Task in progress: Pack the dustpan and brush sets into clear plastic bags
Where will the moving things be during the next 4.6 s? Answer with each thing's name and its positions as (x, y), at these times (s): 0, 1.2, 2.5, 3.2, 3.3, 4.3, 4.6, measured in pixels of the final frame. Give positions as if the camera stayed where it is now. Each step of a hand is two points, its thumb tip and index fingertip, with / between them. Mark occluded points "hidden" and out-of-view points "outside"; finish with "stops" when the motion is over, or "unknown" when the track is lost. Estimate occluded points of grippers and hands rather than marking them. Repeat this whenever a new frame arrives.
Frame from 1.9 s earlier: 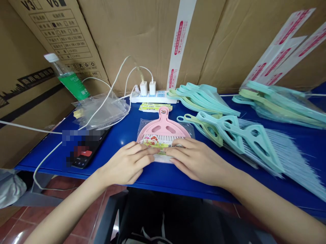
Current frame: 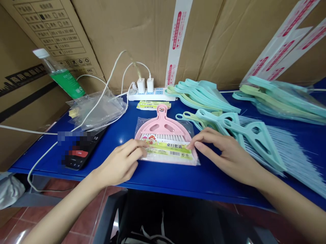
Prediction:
left hand: (134, 155)/(145, 160) (133, 154)/(147, 151) (132, 148)/(141, 148) (144, 155)/(152, 151) (145, 154)/(151, 151) (136, 145)/(138, 147) (136, 147)/(140, 148)
right hand: (194, 141)/(191, 150) (175, 156)/(164, 155) (177, 153)/(168, 153) (173, 160)/(161, 155) stops

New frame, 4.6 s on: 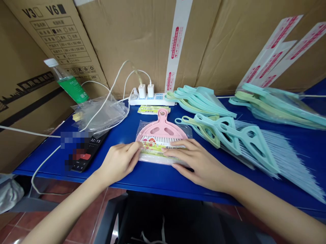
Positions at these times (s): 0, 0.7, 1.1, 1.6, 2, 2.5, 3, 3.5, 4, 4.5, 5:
left hand: (138, 149)/(141, 151) (138, 152)/(149, 150) (135, 150)/(140, 150) (132, 151)/(140, 150) (132, 149)/(139, 146) (130, 148)/(138, 139) (138, 147)/(136, 137) (136, 147)/(141, 133) (134, 150)/(140, 134) (136, 150)/(140, 138) (135, 150)/(139, 141)
right hand: (174, 161)/(161, 156) (174, 161)/(160, 156) (175, 161)/(162, 157) (175, 162)/(162, 156) (175, 162)/(160, 155) (179, 157)/(166, 146) (181, 149)/(171, 145) (179, 151)/(168, 146) (183, 146)/(166, 140) (188, 150)/(169, 147) (187, 149)/(170, 148)

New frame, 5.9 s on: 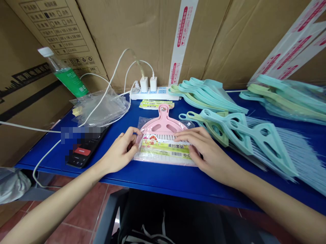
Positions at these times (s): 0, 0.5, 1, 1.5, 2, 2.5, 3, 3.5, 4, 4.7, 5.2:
left hand: (138, 144)/(141, 139) (134, 135)/(138, 131) (138, 137)/(139, 126) (154, 159)/(156, 156) (152, 154)/(153, 150) (144, 152)/(152, 150) (144, 152)/(152, 151) (147, 153)/(160, 150) (146, 154)/(160, 151) (145, 154)/(156, 150) (144, 154)/(156, 151)
right hand: (189, 144)/(173, 144) (189, 138)/(180, 129) (179, 153)/(179, 123) (178, 152)/(166, 153) (171, 154)/(156, 149) (193, 156)/(186, 154) (194, 156)/(185, 154) (195, 154)/(180, 151) (168, 156)/(164, 156) (178, 155)/(173, 157) (185, 151)/(186, 161)

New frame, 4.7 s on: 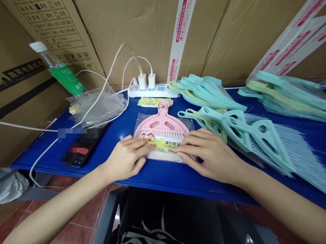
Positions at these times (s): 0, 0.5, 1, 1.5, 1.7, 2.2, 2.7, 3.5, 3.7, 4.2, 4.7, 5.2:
left hand: (143, 152)/(155, 148) (143, 152)/(155, 150) (141, 152)/(155, 149) (141, 152)/(151, 149) (138, 150)/(147, 148) (131, 146)/(138, 147) (136, 148)/(144, 145) (129, 146)/(135, 145) (130, 148)/(136, 144) (132, 140)/(130, 131) (141, 129)/(140, 117) (138, 126)/(142, 116)
right hand: (177, 153)/(171, 154) (183, 148)/(184, 158) (187, 144)/(190, 158) (186, 144)/(189, 157) (186, 142)/(188, 154) (186, 137)/(182, 143) (168, 167)/(155, 148) (170, 162)/(156, 149) (171, 162)/(154, 147) (175, 157)/(161, 148) (184, 138)/(177, 127) (190, 130)/(180, 115)

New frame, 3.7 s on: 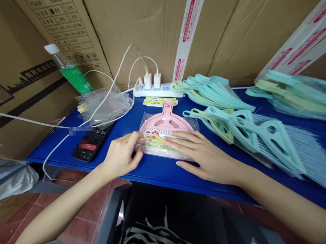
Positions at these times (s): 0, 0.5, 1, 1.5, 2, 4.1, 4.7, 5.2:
pink dustpan and brush set in clear bag: (167, 134) (166, 133) (166, 132) (164, 132) (169, 112) (323, 88) outside outside
left hand: (137, 145)/(143, 142) (138, 137)/(137, 129) (147, 127)/(146, 116) (145, 124)/(149, 114) (143, 113)/(139, 94) (164, 131)/(165, 123) (160, 129)/(164, 122) (164, 135)/(163, 138)
right hand: (177, 159)/(160, 144) (181, 154)/(167, 146) (191, 136)/(183, 125) (197, 128)/(187, 114) (207, 127)/(185, 114) outside unknown

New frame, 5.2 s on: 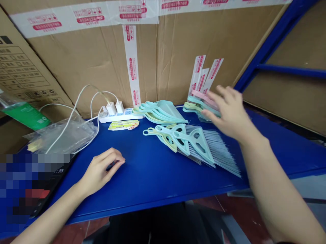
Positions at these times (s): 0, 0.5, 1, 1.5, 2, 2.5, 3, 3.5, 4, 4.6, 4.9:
mint-blue dustpan: (164, 110) (168, 110) (169, 112) (130, 138) (137, 172) (137, 177) stops
mint-blue hand brush: (208, 145) (212, 146) (213, 146) (220, 147) (159, 169) (135, 173) stops
left hand: (122, 161)/(124, 164) (163, 120)/(170, 119) (169, 115)/(170, 116) (115, 160)/(119, 163) (115, 196)/(121, 194) (91, 160)/(101, 160) (97, 163)/(104, 167) (101, 168)/(110, 166) (102, 171)/(110, 167) (104, 172)/(110, 169) (102, 169)/(110, 169)
right hand: (199, 112)/(202, 96) (185, 141)/(183, 141) (188, 137)/(186, 137) (191, 134)/(189, 135) (122, 165)/(124, 163) (102, 174)/(106, 172) (136, 188)/(124, 162) (137, 196)/(124, 162) (138, 196)/(125, 161) (137, 193)/(125, 164) (136, 180)/(127, 163)

